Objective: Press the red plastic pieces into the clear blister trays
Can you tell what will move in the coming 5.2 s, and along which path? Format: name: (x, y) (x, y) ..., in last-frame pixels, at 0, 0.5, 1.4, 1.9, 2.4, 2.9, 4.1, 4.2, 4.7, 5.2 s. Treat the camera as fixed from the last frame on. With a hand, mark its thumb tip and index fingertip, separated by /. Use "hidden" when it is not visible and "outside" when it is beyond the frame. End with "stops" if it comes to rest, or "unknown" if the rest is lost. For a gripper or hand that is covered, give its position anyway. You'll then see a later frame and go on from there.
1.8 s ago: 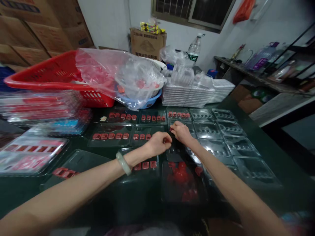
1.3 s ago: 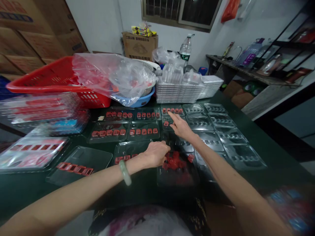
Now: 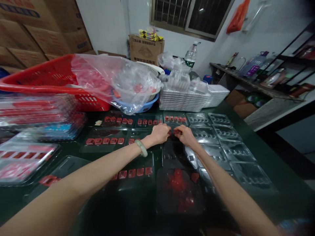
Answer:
small red plastic piece: hidden hidden hidden hidden hidden hidden hidden (191, 164) (186, 151) (184, 149)
left hand: (170, 134)/(171, 132) (170, 134)/(171, 133) (172, 131)/(173, 131) (179, 125)/(176, 128) (176, 130)/(177, 132) (164, 128)/(166, 130) (191, 161)/(189, 170) (195, 160)/(191, 171) (188, 152)/(188, 155) (184, 151)/(183, 152)
right hand: (176, 134)/(173, 131) (174, 133)/(174, 133) (176, 131)/(174, 130) (176, 129)/(175, 128) (177, 134)/(175, 131) (175, 133)/(173, 134) (198, 170)/(195, 169) (197, 167)/(193, 165) (187, 155)/(184, 150) (187, 152)/(186, 153)

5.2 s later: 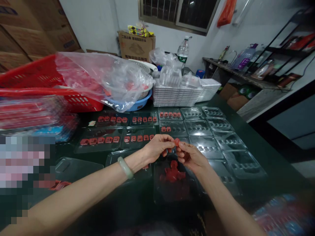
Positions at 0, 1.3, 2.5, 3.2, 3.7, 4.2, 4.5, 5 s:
small red plastic piece: (177, 142) (172, 148) (174, 146) (173, 129) stops
left hand: (177, 143)/(176, 145) (174, 146)/(171, 144) (176, 143)/(175, 143) (163, 139)/(164, 138) (170, 165)/(179, 166) (180, 154)/(181, 153) (180, 151)/(181, 150) (177, 146)/(178, 141)
right hand: (180, 144)/(179, 146) (175, 152)/(175, 152) (177, 150)/(172, 144) (174, 129)/(173, 129) (180, 131)/(179, 121) (181, 158)/(178, 150) (180, 156)/(177, 150) (181, 153)/(180, 148)

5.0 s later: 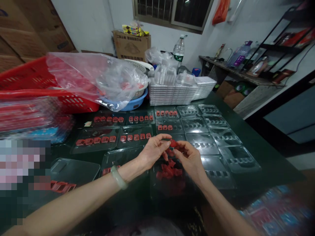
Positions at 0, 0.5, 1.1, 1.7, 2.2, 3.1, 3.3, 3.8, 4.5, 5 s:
small red plastic piece: (174, 144) (177, 148) (175, 147) (182, 143) (178, 124) (174, 127) stops
small red plastic piece: (172, 148) (174, 149) (170, 147) (162, 144) (148, 138) (149, 139) (151, 139) (160, 139) (181, 126) (180, 127)
left hand: (172, 143)/(173, 138) (175, 145)/(175, 148) (171, 144)/(172, 146) (163, 139)/(163, 142) (150, 134)/(150, 139) (150, 135)/(151, 139) (152, 135)/(153, 139) (160, 137)/(161, 138) (157, 144)/(158, 145) (160, 153)/(161, 153)
right hand: (176, 150)/(175, 145) (178, 152)/(177, 148) (175, 154)/(176, 144) (182, 146)/(182, 142) (177, 126)/(177, 123) (177, 127)/(175, 126) (177, 127)/(175, 127) (170, 139)/(167, 129) (182, 126)/(180, 124) (181, 128)/(180, 127)

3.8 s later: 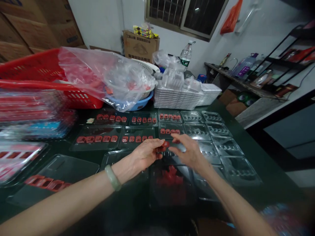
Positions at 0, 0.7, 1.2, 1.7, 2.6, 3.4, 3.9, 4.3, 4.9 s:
small red plastic piece: (165, 144) (185, 131) (183, 132) stops
small red plastic piece: hidden hidden hidden hidden (168, 144) (160, 154) stops
left hand: (165, 142)/(165, 143) (161, 149)/(161, 150) (163, 158)/(164, 159) (172, 169)/(177, 170) (169, 141)/(165, 147) (155, 151)/(156, 152) (166, 175)/(169, 176) (173, 165)/(170, 170) (167, 165)/(167, 168)
right hand: (174, 144)/(172, 134) (185, 131)/(183, 129) (184, 133)/(183, 132) (187, 155)/(182, 149) (169, 148)/(166, 143) (162, 153)/(161, 155) (176, 156)/(171, 148) (173, 170)/(169, 165) (173, 166)/(168, 167)

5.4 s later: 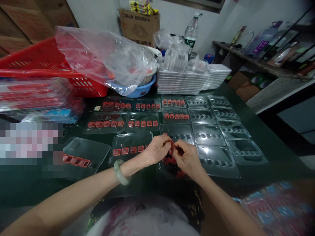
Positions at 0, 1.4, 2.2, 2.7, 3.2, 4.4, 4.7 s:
small red plastic piece: (172, 147) (178, 135) (171, 135) stops
left hand: (169, 143)/(173, 149) (166, 142)/(166, 148) (168, 150)/(173, 150) (171, 145)/(174, 149) (166, 149)/(166, 151) (177, 138)/(174, 135) (176, 136)/(176, 137)
right hand: (175, 149)/(174, 152) (178, 138)/(176, 135) (175, 137)/(173, 128) (182, 152)/(179, 145) (178, 151)/(174, 147) (178, 145)/(176, 141) (179, 144)/(178, 138)

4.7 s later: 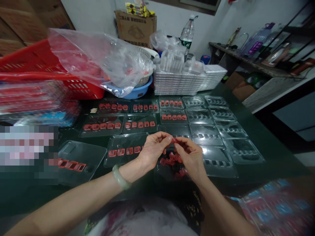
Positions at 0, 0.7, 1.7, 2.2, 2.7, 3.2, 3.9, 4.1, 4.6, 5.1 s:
small red plastic piece: (174, 140) (175, 142) (182, 138) (174, 136) stops
small red plastic piece: hidden hidden hidden hidden hidden (169, 152) (177, 150) (177, 148) (183, 136) (181, 137)
left hand: (173, 138)/(173, 138) (173, 146)/(174, 140) (176, 146)/(176, 144) (166, 146)/(168, 145) (164, 164)/(167, 163) (170, 149)/(169, 152) (179, 145)/(175, 149) (177, 144)/(175, 150) (169, 146)/(169, 148) (167, 146)/(168, 148)
right hand: (177, 145)/(176, 140) (179, 144)/(175, 140) (181, 141)/(179, 138) (176, 136)/(174, 137) (178, 139)/(175, 130) (173, 158)/(169, 150) (177, 154)/(174, 149) (179, 151)/(176, 147) (184, 136)/(180, 134) (184, 136)/(180, 136)

